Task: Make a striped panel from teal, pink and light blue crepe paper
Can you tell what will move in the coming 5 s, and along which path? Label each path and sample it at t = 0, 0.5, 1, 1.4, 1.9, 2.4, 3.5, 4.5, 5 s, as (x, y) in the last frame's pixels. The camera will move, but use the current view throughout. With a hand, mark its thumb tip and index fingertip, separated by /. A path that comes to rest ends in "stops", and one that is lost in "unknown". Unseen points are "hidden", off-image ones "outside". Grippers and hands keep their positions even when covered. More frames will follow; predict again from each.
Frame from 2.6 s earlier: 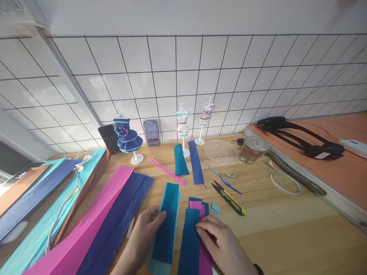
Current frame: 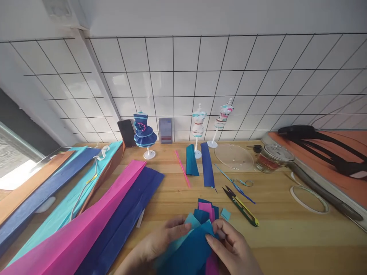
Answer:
light blue crepe paper strip: (191, 221) (189, 221) (189, 226) (191, 233) (187, 232) (184, 244) (189, 254) (187, 255) (198, 254)
dark teal crepe paper strip: (192, 252) (201, 252) (203, 261) (207, 263) (212, 253) (210, 259) (219, 266) stops
light blue crepe paper strip: hidden (175, 257) (180, 256) (190, 271) (192, 258) (196, 256) hidden hidden hidden
left hand: (193, 225)/(200, 231) (190, 220)/(194, 226) (188, 212)/(193, 219) (189, 213)/(191, 223) (188, 213)/(188, 215) (188, 212)/(188, 227) (192, 217)/(183, 238) (192, 221)/(181, 237) (196, 223)/(206, 235)
right hand: (209, 233)/(215, 241) (210, 233)/(214, 240) (207, 262)/(210, 259) (212, 264)/(209, 259) (212, 229)/(210, 227) (210, 231)/(208, 230) (206, 232)/(203, 217) (204, 240)/(201, 246) (211, 232)/(208, 235)

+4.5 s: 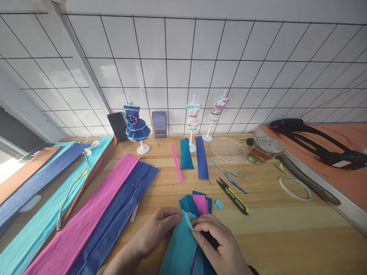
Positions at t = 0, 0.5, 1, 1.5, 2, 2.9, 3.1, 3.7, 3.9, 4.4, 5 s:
light blue crepe paper strip: (179, 246) (191, 245) (177, 237) (178, 239) (180, 242) (178, 242) (178, 242) (178, 236) (180, 234) (179, 219) (172, 224)
light blue crepe paper strip: hidden hidden (196, 237) (195, 237) (193, 251) (196, 246) (196, 246) (198, 237) (200, 237) (194, 234) (196, 231)
left hand: (185, 214)/(174, 230) (188, 215)/(199, 226) (186, 216)/(194, 218) (187, 218)/(193, 223) (186, 216)/(183, 227) (184, 212)/(186, 226) (184, 211)/(184, 226) (176, 200)/(177, 211) (176, 204)/(183, 207) (187, 220)/(194, 227) (183, 210)/(181, 225)
right hand: (197, 231)/(194, 236) (204, 222)/(201, 226) (206, 214)/(200, 208) (205, 217)/(198, 211) (200, 229)/(193, 229) (202, 226)/(192, 228) (203, 226)/(193, 228) (207, 219)/(199, 222) (208, 218)/(201, 213) (205, 220)/(201, 210) (208, 217)/(205, 213)

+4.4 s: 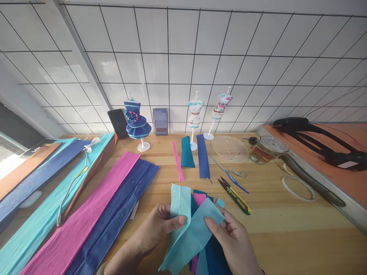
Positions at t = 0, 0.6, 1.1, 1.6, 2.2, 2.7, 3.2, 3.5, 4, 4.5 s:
light blue crepe paper strip: (179, 218) (173, 222) (174, 223) (182, 222) (178, 211) (170, 201) (178, 222) (180, 220) (176, 219) (167, 204)
light blue crepe paper strip: (195, 233) (197, 230) (201, 224) (201, 227) (203, 224) (205, 220) (209, 226) (203, 228) (202, 228) (227, 206)
left hand: (188, 219)/(195, 226) (184, 209)/(182, 224) (180, 207)/(183, 210) (192, 228)/(198, 210) (186, 216)/(189, 206) (178, 204)/(178, 199) (187, 213)/(191, 211) (190, 216)/(196, 216) (188, 214)/(189, 213) (175, 199)/(177, 196)
right hand: (206, 219)/(202, 209) (209, 216)/(206, 212) (211, 215)/(209, 212) (204, 222)/(196, 210) (206, 218)/(201, 211) (207, 215)/(205, 216) (212, 223)/(210, 205) (204, 222)/(196, 205) (204, 223)/(199, 206) (229, 202)/(231, 187)

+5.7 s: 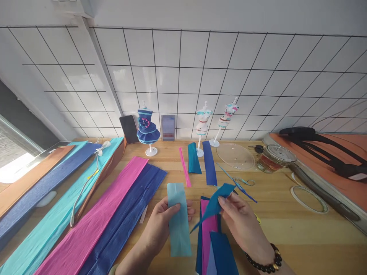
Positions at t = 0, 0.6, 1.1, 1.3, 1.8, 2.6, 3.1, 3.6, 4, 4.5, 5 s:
light blue crepe paper strip: (179, 219) (183, 227) (184, 228) (184, 229) (183, 230) (183, 238) (186, 235) (195, 222) (200, 211) (192, 219) (169, 237)
dark teal crepe paper strip: (214, 205) (202, 227) (202, 228) (202, 228) (201, 229) (202, 242) (205, 241) (211, 236) (215, 226) (201, 215) (181, 220)
left hand: (184, 203)/(187, 201) (189, 211)/(194, 203) (189, 209)/(193, 203) (189, 211)/(193, 204) (195, 214)/(196, 203) (203, 227)/(204, 220) (207, 235)/(206, 231) (208, 248)/(207, 239) (207, 246)/(203, 242) (177, 208)/(182, 207) (166, 198)/(172, 200)
right hand: (217, 197)/(215, 205) (200, 205)/(199, 203) (200, 207)/(198, 202) (200, 206)/(198, 203) (198, 207)/(197, 203) (201, 209)/(202, 195) (205, 204)/(207, 194) (214, 196)/(216, 187) (224, 190)/(227, 182) (216, 227)/(215, 209) (182, 257)/(173, 262)

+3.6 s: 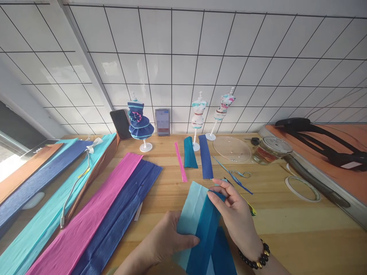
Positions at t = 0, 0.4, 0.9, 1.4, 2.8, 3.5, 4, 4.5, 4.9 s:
light blue crepe paper strip: (190, 218) (195, 206) (186, 215) (165, 234) stops
dark teal crepe paper strip: (206, 231) (210, 221) (196, 211) (177, 215) (177, 218) (177, 220) (178, 223) (176, 216) (177, 216)
left hand: (203, 244)/(203, 234) (202, 242)/(199, 237) (172, 204)/(177, 203) (161, 194)/(167, 196) (161, 194)/(159, 194) (161, 195)/(160, 194) (165, 201)/(164, 199) (166, 210)/(165, 204) (165, 209)/(164, 203)
right hand: (210, 191)/(212, 181) (220, 185)/(223, 176) (211, 223)/(210, 205) (177, 253)/(168, 259) outside/(179, 274) (179, 253)/(176, 258) (181, 242)/(178, 247) (177, 262)/(174, 263) (176, 259)/(176, 265)

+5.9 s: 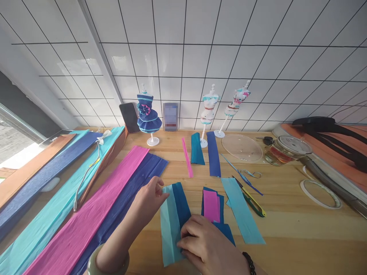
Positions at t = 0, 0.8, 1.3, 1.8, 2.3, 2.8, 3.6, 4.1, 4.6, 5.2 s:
left hand: (165, 193)/(163, 188) (161, 194)/(164, 191) (161, 195)/(165, 193) (162, 195)/(165, 193) (162, 195)/(166, 193) (173, 205)/(172, 196) (177, 213)/(175, 198) (176, 209)/(174, 198) (176, 212)/(174, 198) (177, 214)/(174, 198)
right hand: (182, 250)/(181, 255) (181, 249)/(182, 256) (183, 253)/(186, 261) (182, 252)/(181, 255) (181, 252)/(184, 257) (181, 253)/(183, 257) (192, 252)/(190, 262) (189, 255)/(192, 262) stops

